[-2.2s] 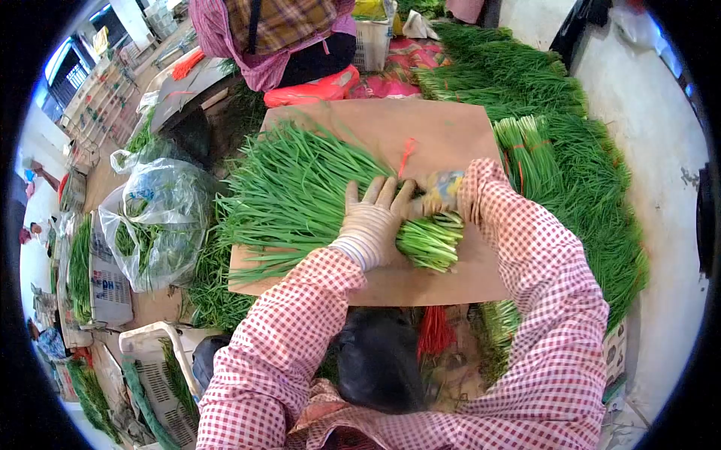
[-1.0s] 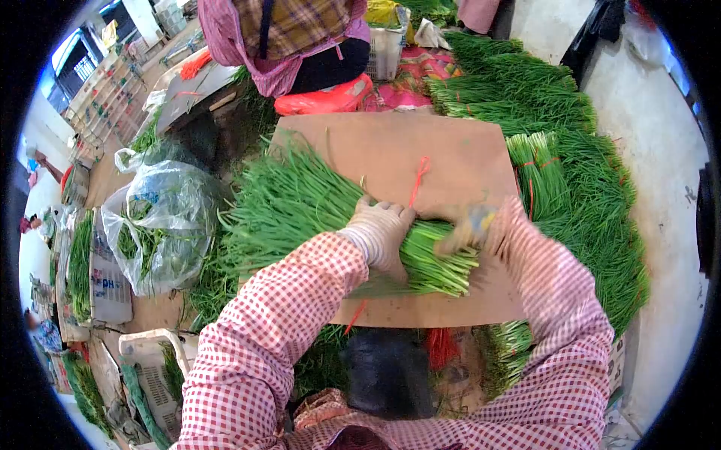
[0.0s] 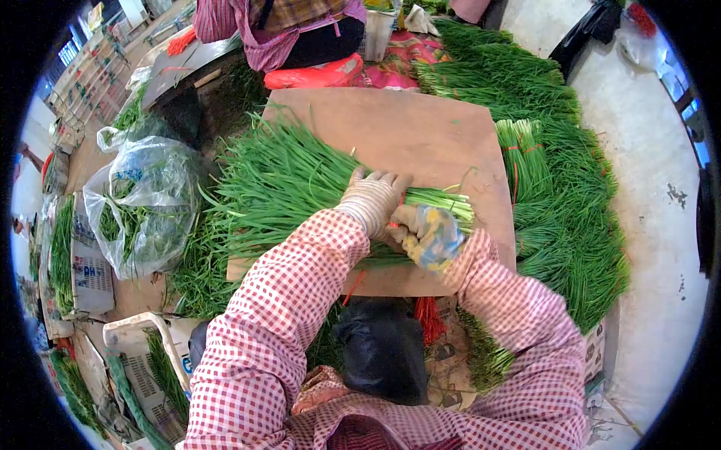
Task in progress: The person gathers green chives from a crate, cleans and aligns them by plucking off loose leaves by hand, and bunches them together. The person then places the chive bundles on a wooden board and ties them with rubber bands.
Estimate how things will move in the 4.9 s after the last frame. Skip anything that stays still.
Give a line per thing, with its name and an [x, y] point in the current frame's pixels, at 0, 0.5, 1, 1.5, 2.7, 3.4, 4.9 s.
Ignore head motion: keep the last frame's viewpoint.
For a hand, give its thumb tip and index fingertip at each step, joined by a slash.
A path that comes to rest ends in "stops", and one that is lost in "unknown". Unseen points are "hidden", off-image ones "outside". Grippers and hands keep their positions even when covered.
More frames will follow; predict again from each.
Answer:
thick bundle of green chives: [332, 193] [344, 196] [339, 200] [335, 196] [328, 197] [315, 198] [309, 208]
red plastic tie string: [392, 225] [396, 226] [399, 217] [401, 220] [408, 209] [403, 229] [409, 223]
left hand: [392, 239]/[406, 181] [396, 246]/[410, 185] [397, 246]/[408, 186] [399, 245]/[408, 182] [397, 247]/[404, 189] [398, 252]/[400, 193] [312, 265]/[294, 235]
right hand: [396, 240]/[394, 229] [452, 212]/[449, 203] [426, 327]/[422, 309] [372, 299]/[371, 277] [399, 210]/[411, 194] [417, 214]/[416, 214] [406, 271]/[413, 248]

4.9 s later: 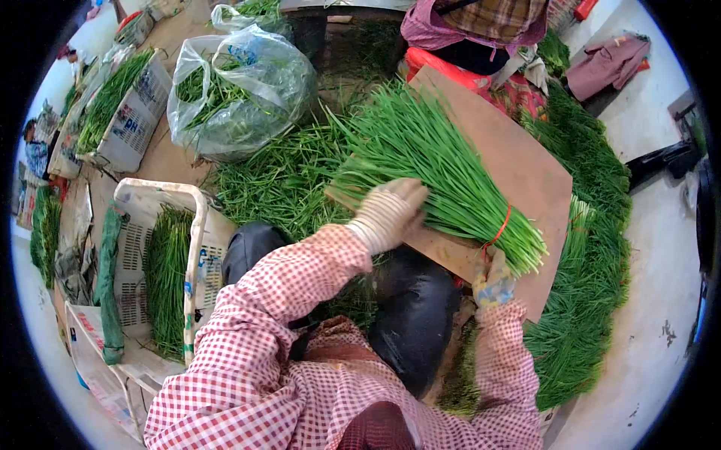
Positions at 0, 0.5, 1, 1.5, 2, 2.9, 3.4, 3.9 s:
thick bundle of green chives: [439, 174] [445, 181] [449, 191] [483, 197] [476, 196] [529, 126] [415, 177] [414, 191]
red plastic tie string: [500, 228] [503, 229] [499, 228] [505, 244] [492, 243] [483, 221] [476, 207] [466, 221]
left hand: [419, 220]/[422, 188] [384, 174]/[380, 163] [339, 133]/[324, 110] [355, 209]/[354, 201] [490, 232]/[485, 238] [526, 219]/[524, 195] [485, 303]/[486, 280] [445, 243]/[476, 185]
right hand: [478, 264]/[491, 249] [473, 267]/[479, 247] [473, 265]/[469, 257] [534, 219]/[531, 225] [505, 238]/[505, 221] [506, 223]/[535, 183] [471, 226]/[491, 169] [479, 257]/[503, 207]

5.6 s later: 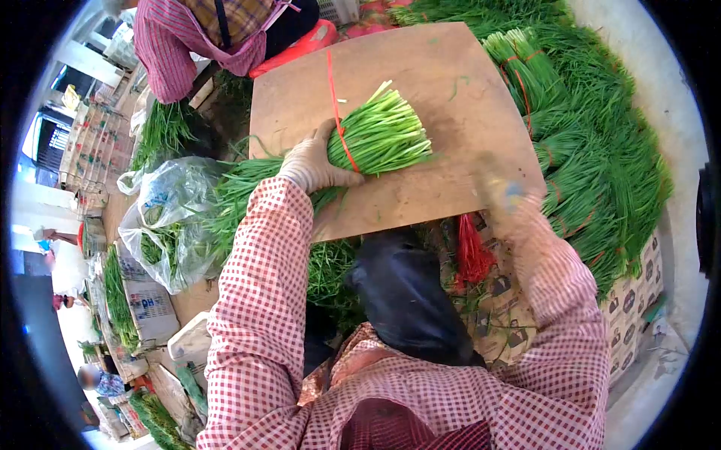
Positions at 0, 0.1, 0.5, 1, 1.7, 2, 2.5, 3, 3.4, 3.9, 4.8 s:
thick bundle of green chives: [315, 163] [316, 165] [313, 167] [304, 183] [309, 189] [302, 200] [299, 208] [284, 206] [295, 201] [194, 269] [267, 408]
red plastic tie string: [340, 133] [340, 134] [344, 134] [351, 144] [374, 178] [375, 173] [378, 184] [375, 182] [373, 180] [182, 270] [262, 377]
left hand: [357, 183]/[335, 124] [358, 185]/[334, 124] [359, 187]/[336, 125] [363, 197]/[337, 128] [370, 199]/[347, 130] [379, 193]/[343, 139] [381, 198]/[349, 142] [357, 166]/[356, 141] [365, 189]/[344, 135] [193, 264]/[166, 199] [234, 382]/[255, 320]
right hand: [471, 162]/[468, 150] [507, 162]/[499, 156] [382, 155]/[397, 150] [481, 324]/[474, 302] [414, 190]/[381, 126] [416, 180]/[368, 126] [405, 200]/[399, 196] [355, 158]/[347, 173] [397, 234]/[397, 241] [322, 351]/[305, 283] [201, 406]/[146, 380]

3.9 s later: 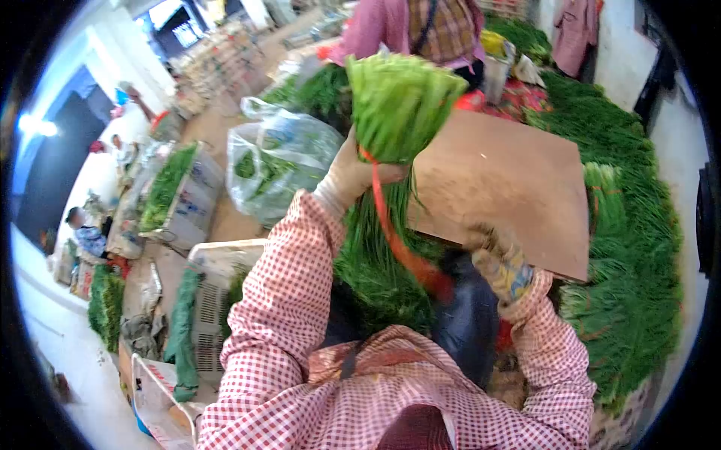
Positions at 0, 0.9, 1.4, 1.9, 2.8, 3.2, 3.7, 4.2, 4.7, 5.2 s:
thick bundle of green chives: [385, 174] [377, 291] [401, 279] [391, 283] [365, 262] [340, 241] [332, 217] [306, 215] [302, 200] [358, 130]
red plastic tie string: [374, 169] [362, 282] [381, 260] [368, 266] [327, 217] [299, 194] [270, 185] [227, 188] [218, 195] [327, 129]
left hand: [404, 167]/[396, 123] [341, 273]/[386, 243] [400, 281]/[411, 236] [375, 285]/[394, 240] [301, 212]/[319, 202] [276, 193]/[292, 185] [249, 182]/[265, 175] [209, 187]/[230, 180] [197, 201]/[221, 183] [358, 136]/[334, 85]
right hand: [464, 262]/[460, 226] [342, 254]/[328, 192] [413, 155]/[401, 110] [421, 162]/[423, 124] [388, 277]/[372, 231] [355, 290]/[339, 291] [355, 286]/[337, 276] [399, 288]/[403, 270] [392, 342]/[380, 322] [457, 304]/[493, 265]

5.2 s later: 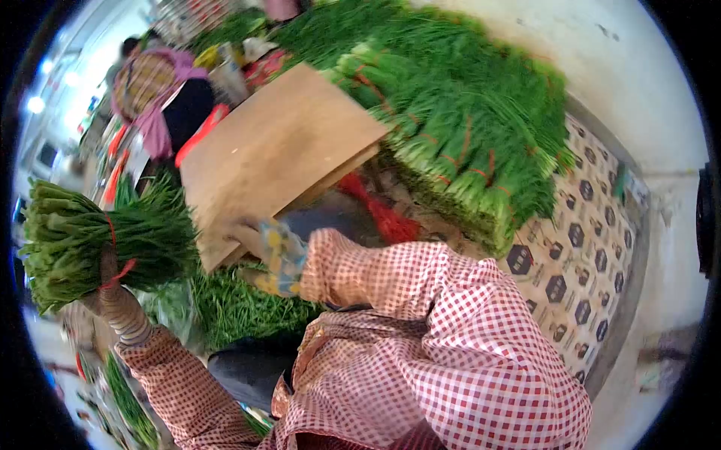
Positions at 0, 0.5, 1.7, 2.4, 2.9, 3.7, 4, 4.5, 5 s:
thick bundle of green chives: [124, 242] [418, 179] [492, 180] [492, 180] [492, 180] hidden hidden hidden hidden
red plastic tie string: [116, 259] [433, 189] [487, 177] [487, 177] [487, 177] hidden hidden hidden hidden
red plastic tie string: hidden hidden hidden hidden hidden [251, 181] [235, 183] stops
white plastic crate of chives: [163, 445] [163, 445] [163, 445] [163, 445] [163, 445] [163, 445] [163, 445] [201, 413] [230, 432]
left hand: [98, 255]/[75, 242] [460, 224]/[471, 152] [346, 171]/[348, 133] [344, 165]/[348, 133] [352, 168]/[350, 131] [198, 323]/[182, 314] [243, 420]/[231, 420] [302, 429]/[281, 432] [297, 429]/[282, 434]
right hand: [246, 276]/[223, 230] [432, 205]/[429, 180] [453, 275]/[455, 271] [421, 253]/[421, 248] [460, 290]/[456, 285] [253, 119]/[249, 117] [242, 175]/[230, 163] [241, 192]/[229, 182] [257, 212]/[255, 203]

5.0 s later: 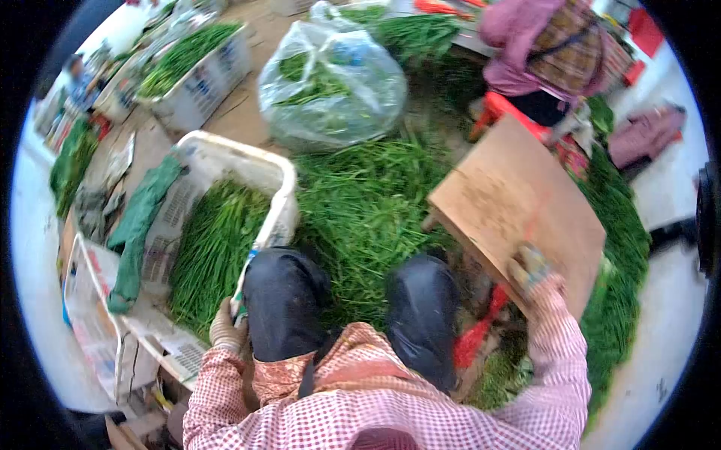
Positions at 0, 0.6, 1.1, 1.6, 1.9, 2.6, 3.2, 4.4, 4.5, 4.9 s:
white plastic crate of chives: [214, 253] [209, 258] [217, 254] [253, 271] stops
loose handful of green chives: hidden hidden [190, 250] [211, 226] [212, 230] [187, 235] [204, 207] [318, 256] [319, 232] [337, 197]
left hand: [245, 318]/[228, 299] [245, 317]/[229, 302] [231, 299]/[229, 296] [241, 218]/[219, 200] [238, 222]/[221, 211] [225, 232]/[209, 219] [222, 307]/[197, 292] [271, 219]/[328, 198] [280, 212]/[323, 194] [293, 192]/[340, 173]
right hand: [511, 265]/[514, 253] [534, 239]/[546, 215] [287, 234]/[284, 220] [257, 205]/[254, 194] [257, 207]/[253, 195] [200, 229]/[211, 192] [221, 157]/[225, 143] [348, 338]/[322, 343] [347, 331]/[316, 335] [452, 197]/[454, 154]

